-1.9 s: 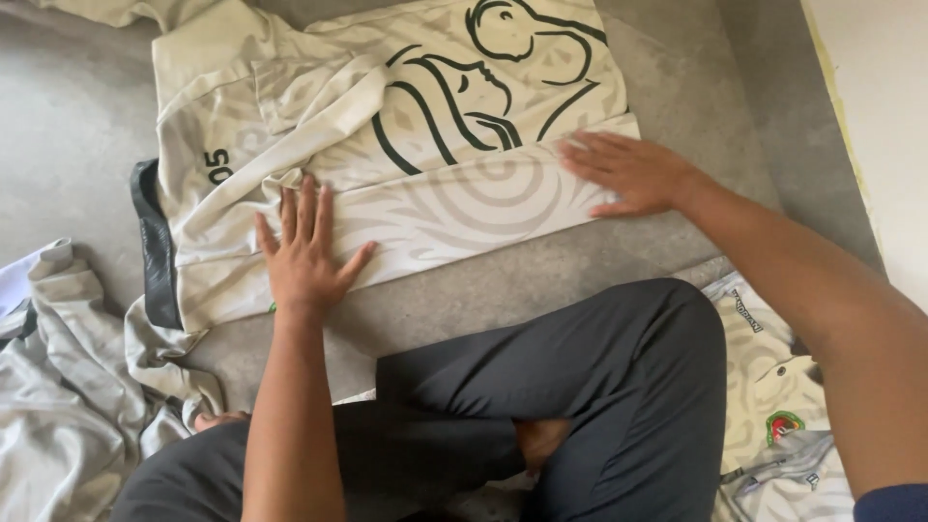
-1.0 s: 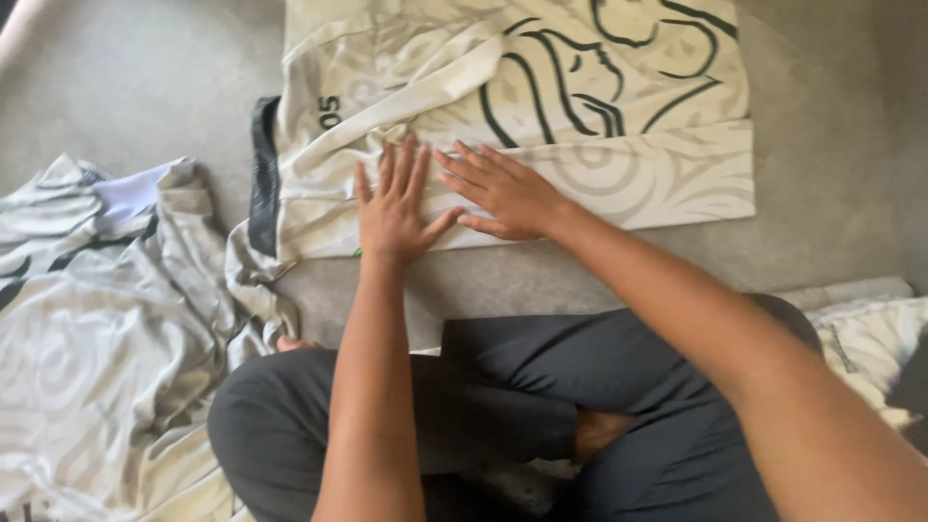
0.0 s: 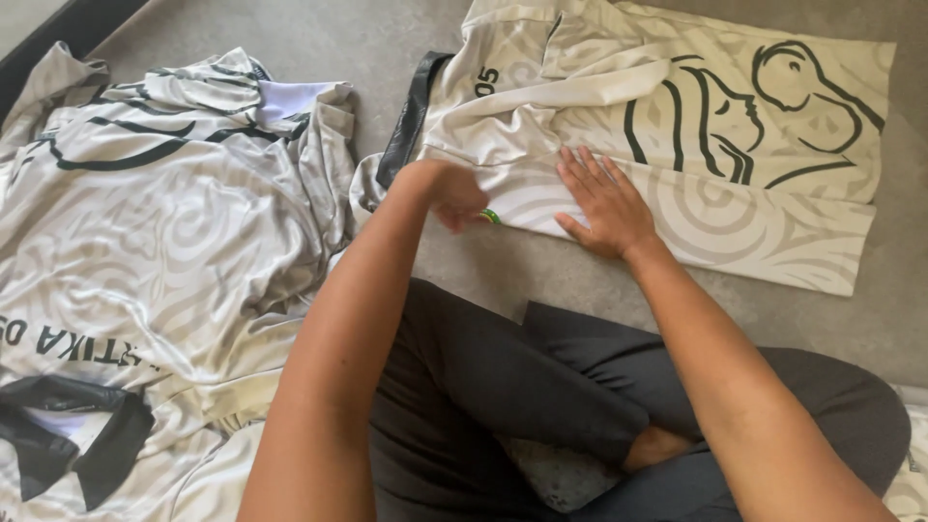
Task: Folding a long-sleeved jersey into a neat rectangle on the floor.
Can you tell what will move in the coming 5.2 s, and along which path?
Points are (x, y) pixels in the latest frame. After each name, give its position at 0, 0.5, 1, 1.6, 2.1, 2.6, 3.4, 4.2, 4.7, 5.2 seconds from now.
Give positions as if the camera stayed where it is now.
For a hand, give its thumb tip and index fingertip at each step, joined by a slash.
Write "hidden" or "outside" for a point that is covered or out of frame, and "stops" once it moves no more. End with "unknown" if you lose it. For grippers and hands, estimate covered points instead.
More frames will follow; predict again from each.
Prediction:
cream long-sleeved jersey with black collar and mother-and-child print: (638, 138) (637, 136) (629, 130) (625, 138) (627, 139) (648, 156) (670, 152) (669, 162) (653, 150) (661, 153)
left hand: (471, 209)/(462, 220) (441, 200)/(431, 208) (476, 198)/(465, 211) (494, 189)/(470, 206) (499, 181)/(476, 189) (526, 196)/(489, 183) (485, 213)/(471, 197) (450, 198)/(452, 191) (452, 198)/(453, 183) (465, 205)/(459, 184)
right hand: (554, 218)/(558, 165) (553, 218)/(557, 165) (552, 220)/(554, 169) (600, 111)/(609, 97) (655, 231)/(661, 206) (728, 271)/(797, 225) (802, 264)/(841, 231) (849, 239)/(876, 236) (850, 268)/(869, 283) (887, 262)/(883, 263)

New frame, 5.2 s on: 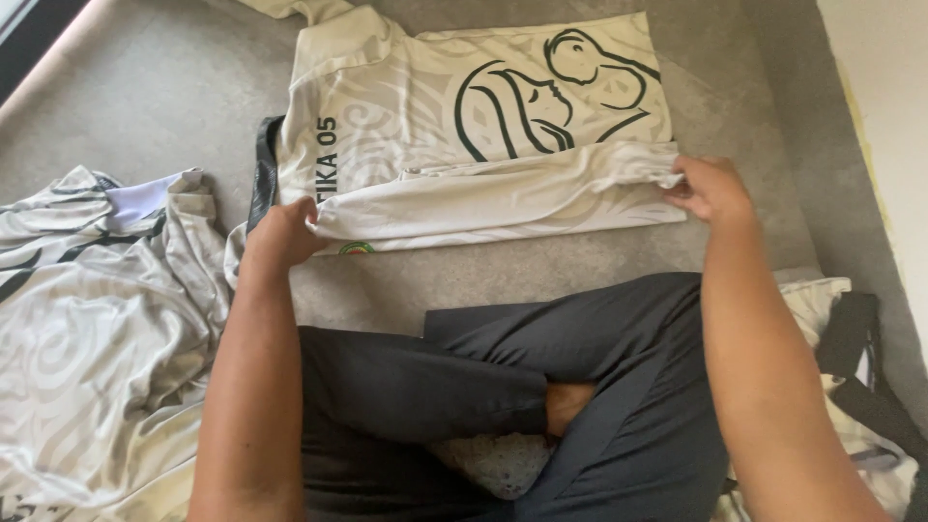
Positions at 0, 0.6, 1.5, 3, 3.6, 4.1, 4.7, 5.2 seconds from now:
cream long-sleeved jersey with black collar and mother-and-child print: (470, 141) (469, 144) (456, 151) (460, 151) (456, 148) (455, 143) (454, 141) (443, 138)
left hand: (323, 241)/(312, 225) (292, 255)/(285, 234) (274, 256)/(269, 241) (297, 239)/(295, 233) (285, 244)/(289, 238) (318, 229)/(307, 223) (395, 187)/(388, 182) (349, 172)/(342, 169)
right hand: (674, 164)/(678, 167) (663, 170)/(688, 150) (541, 241)/(545, 233) (540, 230)/(544, 221) (536, 234)/(544, 229) (562, 187)/(563, 177) (507, 212)/(503, 201) (486, 227)/(483, 215)

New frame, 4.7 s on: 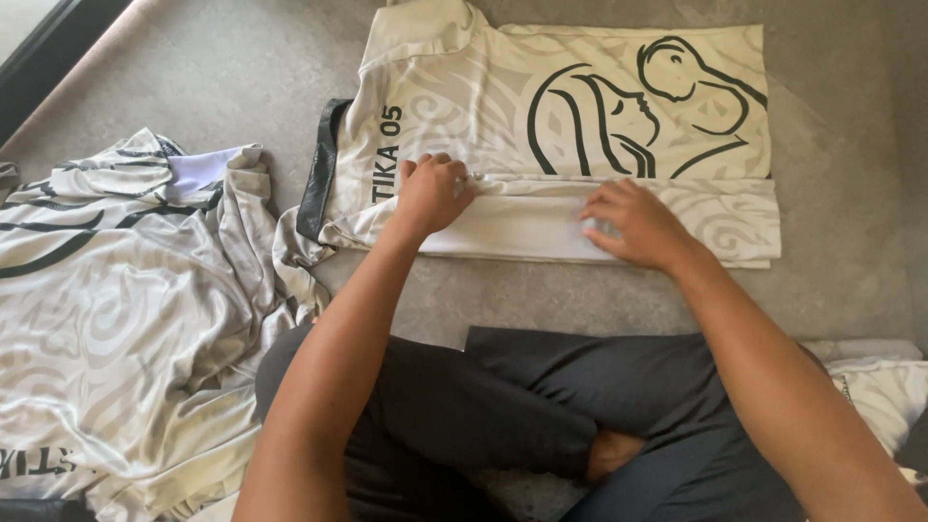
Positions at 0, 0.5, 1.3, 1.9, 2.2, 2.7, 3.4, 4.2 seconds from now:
cream long-sleeved jersey with black collar and mother-and-child print: (544, 148) (532, 143) (531, 140) (518, 145) (527, 142) (524, 149) (529, 149) (554, 140)
left hand: (468, 188)/(461, 181) (422, 165)/(414, 160) (357, 220)/(352, 199) (329, 236)/(325, 212) (327, 238)/(323, 218) (332, 212)/(350, 203) (353, 240)/(354, 235) (525, 213)/(512, 157)
right hand: (589, 233)/(585, 219) (563, 246)/(561, 232) (461, 152)/(464, 147) (436, 250)/(422, 222) (442, 261)/(426, 225) (441, 263)/(426, 225) (442, 263)/(427, 225) (605, 221)/(588, 184)

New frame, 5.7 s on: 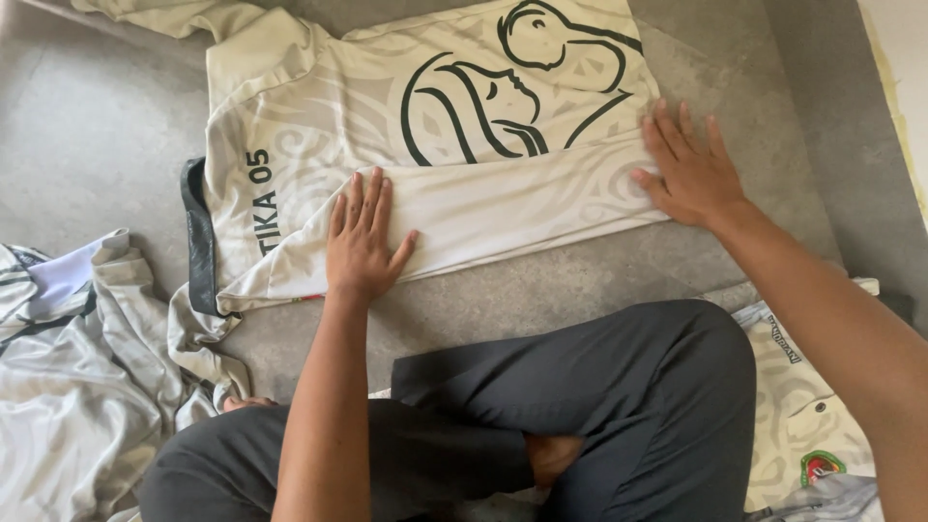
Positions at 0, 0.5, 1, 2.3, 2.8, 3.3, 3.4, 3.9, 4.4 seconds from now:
cream long-sleeved jersey with black collar and mother-and-child print: (420, 152) (420, 152) (420, 152) (420, 152) (420, 152) (420, 152) (420, 152) (424, 174) (420, 173)
left hand: (415, 237)/(386, 183) (421, 242)/(392, 185) (423, 243)/(404, 189) (422, 244)/(410, 194) (418, 249)/(396, 197) (340, 251)/(344, 213) (300, 253)/(296, 217) (247, 288)/(254, 277) (243, 301)/(239, 279)
right hand: (633, 176)/(645, 122) (496, 253)/(468, 213) (627, 184)/(623, 129) (452, 215)/(442, 160) (401, 242)/(395, 185) stops

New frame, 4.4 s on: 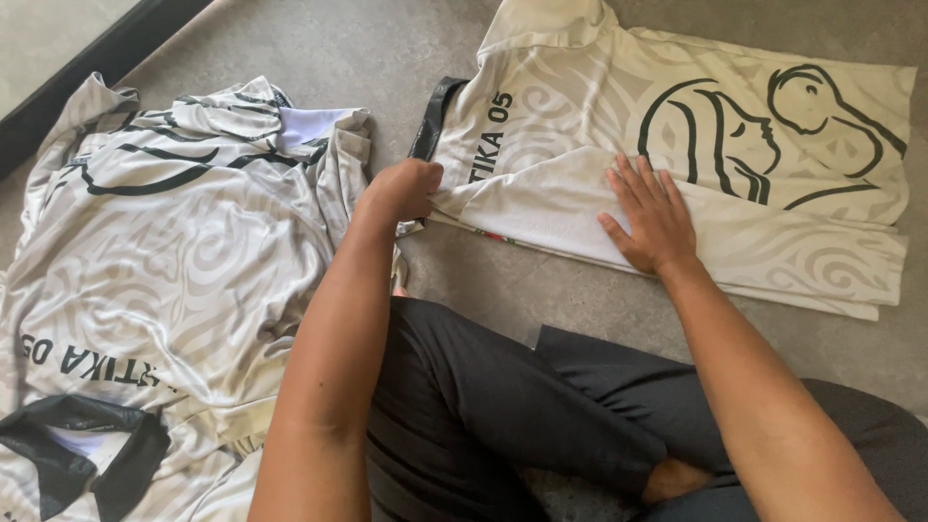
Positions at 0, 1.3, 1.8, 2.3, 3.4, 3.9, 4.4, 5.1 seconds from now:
left hand: (426, 210)/(431, 191) (414, 217)/(412, 203) (416, 206)/(427, 194) (433, 209)/(431, 198) (529, 210)/(539, 183) (612, 212)/(592, 157) (615, 216)/(598, 158) (621, 214)/(606, 159)

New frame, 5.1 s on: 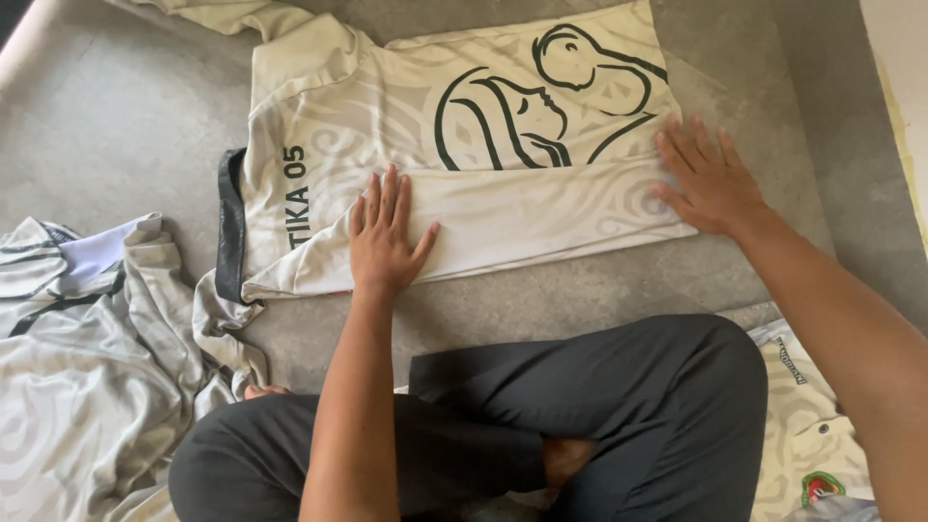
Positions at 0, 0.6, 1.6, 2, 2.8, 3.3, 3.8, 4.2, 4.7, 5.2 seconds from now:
cream long-sleeved jersey with black collar and mother-and-child print: (454, 157) (454, 157) (454, 157) (454, 157) (470, 158) (486, 169) (495, 179) (496, 191) (501, 207) (488, 215)
left hand: (438, 227)/(405, 179) (426, 230)/(416, 188) (398, 282)/(379, 251) (403, 322)/(387, 296) (368, 287)/(377, 270) (391, 299)/(405, 283) (403, 304)/(411, 288) (406, 317)/(411, 297) (404, 317)/(410, 307) (320, 256)/(316, 237)
right hand: (656, 193)/(658, 137) (500, 271)/(486, 223) (506, 277)/(497, 231) (535, 291)/(533, 263) (541, 271)/(542, 269) (562, 265)/(568, 265) (566, 278)/(577, 279) (566, 286)/(574, 283) (574, 300)/(573, 294) (481, 273)/(490, 268)

